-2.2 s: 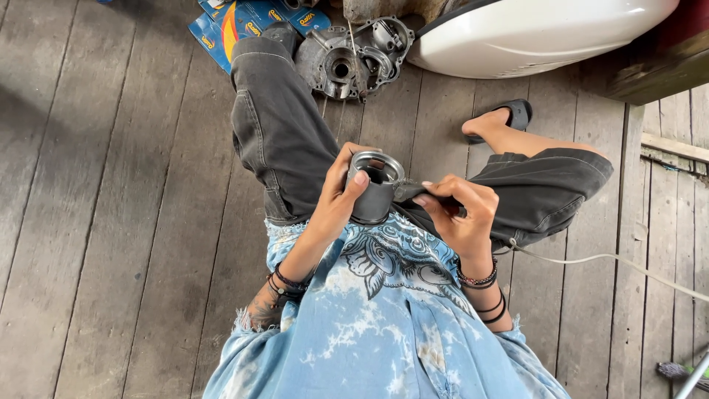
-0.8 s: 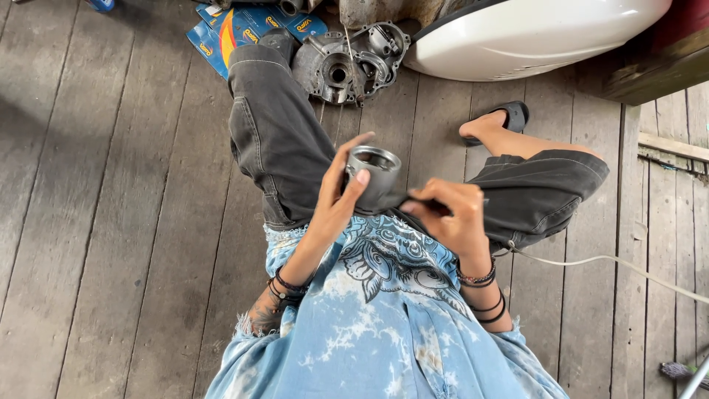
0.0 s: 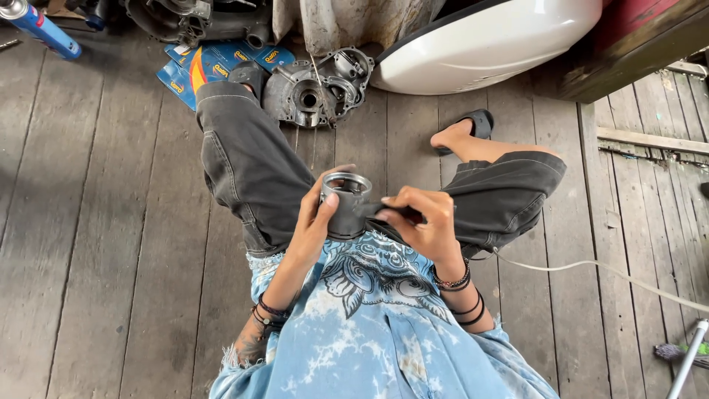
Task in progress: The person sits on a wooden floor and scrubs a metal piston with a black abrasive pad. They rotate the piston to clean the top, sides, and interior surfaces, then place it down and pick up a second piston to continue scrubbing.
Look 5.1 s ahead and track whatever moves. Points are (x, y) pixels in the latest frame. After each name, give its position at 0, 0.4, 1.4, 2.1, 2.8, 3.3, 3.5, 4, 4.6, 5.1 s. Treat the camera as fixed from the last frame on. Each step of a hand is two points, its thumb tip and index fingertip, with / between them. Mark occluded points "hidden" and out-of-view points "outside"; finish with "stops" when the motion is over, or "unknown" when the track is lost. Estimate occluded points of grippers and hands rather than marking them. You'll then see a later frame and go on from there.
metal piston: (345, 205) (341, 205) (340, 198) (341, 196) (347, 204) (344, 203) (341, 198) (349, 204) (344, 193) (341, 191)
black abrasive pad: (385, 211) (389, 216) (379, 220) (365, 228) (391, 211) (385, 215) (372, 223) (387, 213) (368, 227) (379, 212)
left hand: (333, 188)/(351, 164) (333, 198)/(343, 171) (321, 184)/(341, 158) (331, 187)/(346, 159) (344, 197)/(351, 166) (341, 196)/(347, 164) (333, 190)/(339, 161) (335, 196)/(344, 168) (337, 194)/(336, 157) (336, 195)/(334, 157)
right hand: (374, 211)/(384, 214) (375, 218)/(384, 217) (368, 221)/(379, 220) (363, 231)/(379, 231) (385, 208)/(397, 215) (383, 213)/(393, 220) (368, 224)/(384, 230) (385, 212)/(394, 215) (365, 230)/(377, 224) (377, 214)/(392, 205)

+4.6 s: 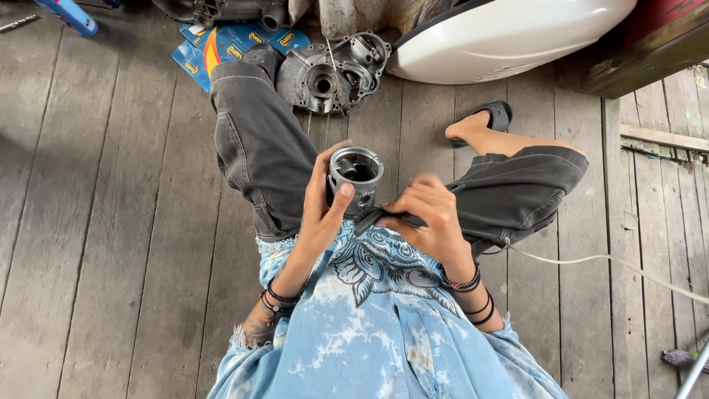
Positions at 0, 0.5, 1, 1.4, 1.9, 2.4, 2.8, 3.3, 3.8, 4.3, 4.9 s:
metal piston: (356, 181) (353, 179) (356, 178) (355, 181) (350, 181) (352, 184) (349, 183) (351, 182) (356, 186) (357, 188) (358, 195)
black abrasive pad: (379, 216) (391, 202) (380, 216) (387, 211) (384, 209) (381, 218) (385, 210) (387, 207) (387, 207) (398, 197) (401, 198)
left hand: (349, 182)/(350, 143) (348, 182)/(348, 144) (356, 184)/(347, 144) (366, 192)/(354, 152) (355, 183)/(348, 146) (349, 183)/(355, 148) (345, 183)/(353, 148) (358, 185)/(353, 147) (366, 189)/(356, 150) (341, 177)/(360, 155) (354, 185)/(371, 164)
right hand: (375, 219)/(388, 214) (389, 203)/(404, 195) (374, 220)/(389, 210) (381, 215)/(397, 205) (381, 214)/(396, 201) (376, 219)/(391, 208) (381, 214)/(396, 203) (383, 209)/(397, 200) (384, 208)/(400, 201) (397, 197)/(408, 187) (396, 202)/(408, 193)

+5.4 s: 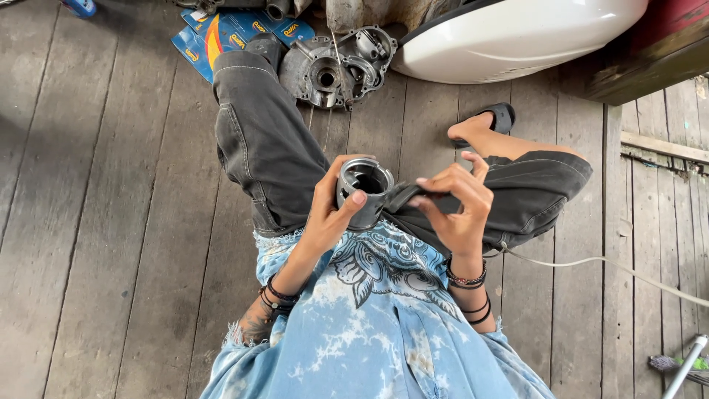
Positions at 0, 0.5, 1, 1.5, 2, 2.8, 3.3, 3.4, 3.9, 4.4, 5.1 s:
metal piston: (363, 192) (366, 188) (365, 196) (365, 194) (364, 196) (356, 178) (373, 188) (381, 193) stops
black abrasive pad: (405, 194) (404, 202) (416, 190) (407, 204) (413, 196) (420, 188) (446, 195) (458, 187) (451, 157) (433, 200) (434, 208)
left hand: (364, 189)/(374, 162) (372, 187)/(375, 158) (364, 184)/(381, 166) (362, 184)/(378, 160) (362, 186)/(377, 163) (326, 157)/(362, 153) (363, 182)/(372, 165) (372, 191)/(379, 168) (368, 186)/(390, 158) (375, 199)/(382, 143) (389, 215)/(385, 150)
right hand: (404, 199)/(419, 190) (402, 206)/(416, 193) (417, 193)/(429, 182) (403, 208)/(416, 195) (409, 200)/(422, 188) (381, 236)/(405, 179) (396, 224)/(421, 163) (428, 211)/(427, 160) (452, 187)/(446, 152) (442, 211)/(430, 202) (430, 224)/(434, 205)

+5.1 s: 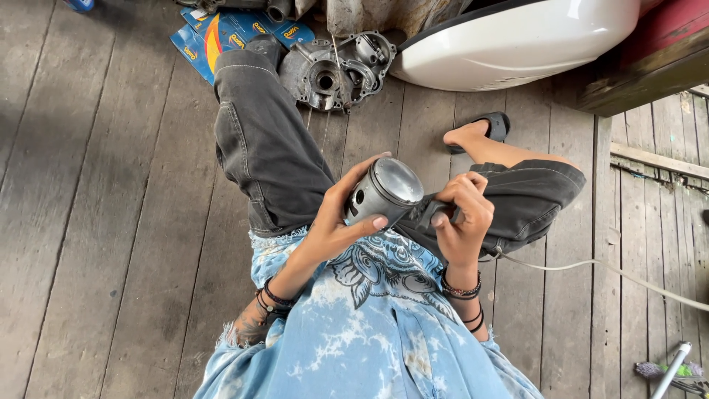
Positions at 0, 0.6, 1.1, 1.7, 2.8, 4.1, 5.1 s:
metal piston: (383, 194) (379, 190) (377, 197) (375, 197) (370, 197) (368, 205) (373, 207)
black abrasive pad: (432, 212) (425, 209) (417, 214) (418, 206) (416, 200) (403, 224) (411, 192)
left hand: (390, 217)/(386, 153) (394, 220)/(377, 153) (391, 231)/(377, 163) (365, 194)/(375, 152) (361, 195)/(361, 139) (390, 220)/(386, 180) (390, 217)/(390, 182)
right hand: (429, 227)/(432, 209) (421, 217)/(428, 205) (414, 228)/(424, 210) (413, 219)/(422, 202) (417, 205)/(419, 189) (399, 223)/(415, 231) (414, 191)/(423, 202)

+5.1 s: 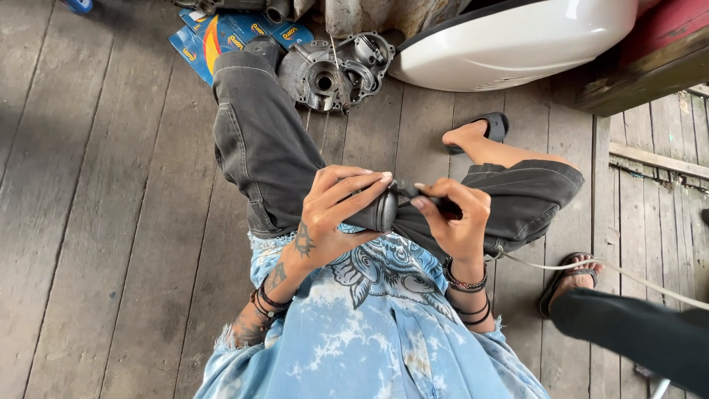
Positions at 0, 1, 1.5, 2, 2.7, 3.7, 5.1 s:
black abrasive pad: (410, 193) (398, 224) (409, 211) (414, 199) (415, 198) (408, 220) (406, 217)
left hand: (389, 218)/(389, 183) (386, 222)/(373, 175) (390, 232)/(376, 175) (394, 235)/(382, 180) (394, 240)/(385, 183) (385, 241)/(371, 162) (389, 254)/(376, 165)
right hand: (413, 191)/(421, 203) (396, 225)/(406, 230) (406, 211)/(415, 215) (413, 198)/(421, 207) (414, 197)/(421, 206) (405, 223)/(410, 223) (407, 216)/(415, 220)

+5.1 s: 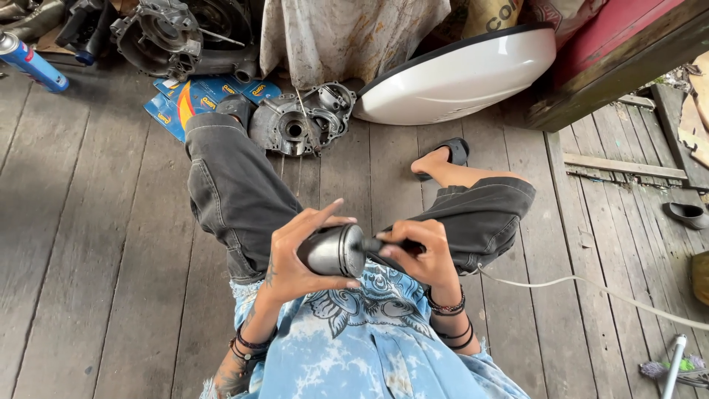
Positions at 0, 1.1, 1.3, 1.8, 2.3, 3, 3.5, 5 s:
metal piston: (335, 250) (338, 264) (336, 258) (339, 255) (340, 251) (338, 247) (337, 249) (311, 260)
black abrasive pad: (376, 245) (369, 251) (372, 264) (375, 242) (379, 228) (378, 252) (379, 241) (363, 234)
left hand: (363, 281)/(339, 200) (355, 296)/(352, 208) (356, 291)/(351, 204) (366, 289)/(349, 202) (373, 283)/(344, 199) (368, 277)/(341, 199) (369, 279)/(346, 203) (335, 294)/(326, 227)
right hand: (376, 244)/(385, 246) (371, 254)/(378, 253) (374, 265)/(382, 265) (377, 244)/(390, 250) (380, 230)/(389, 234) (378, 254)/(389, 257) (380, 242)/(394, 251) (364, 236)/(377, 235)

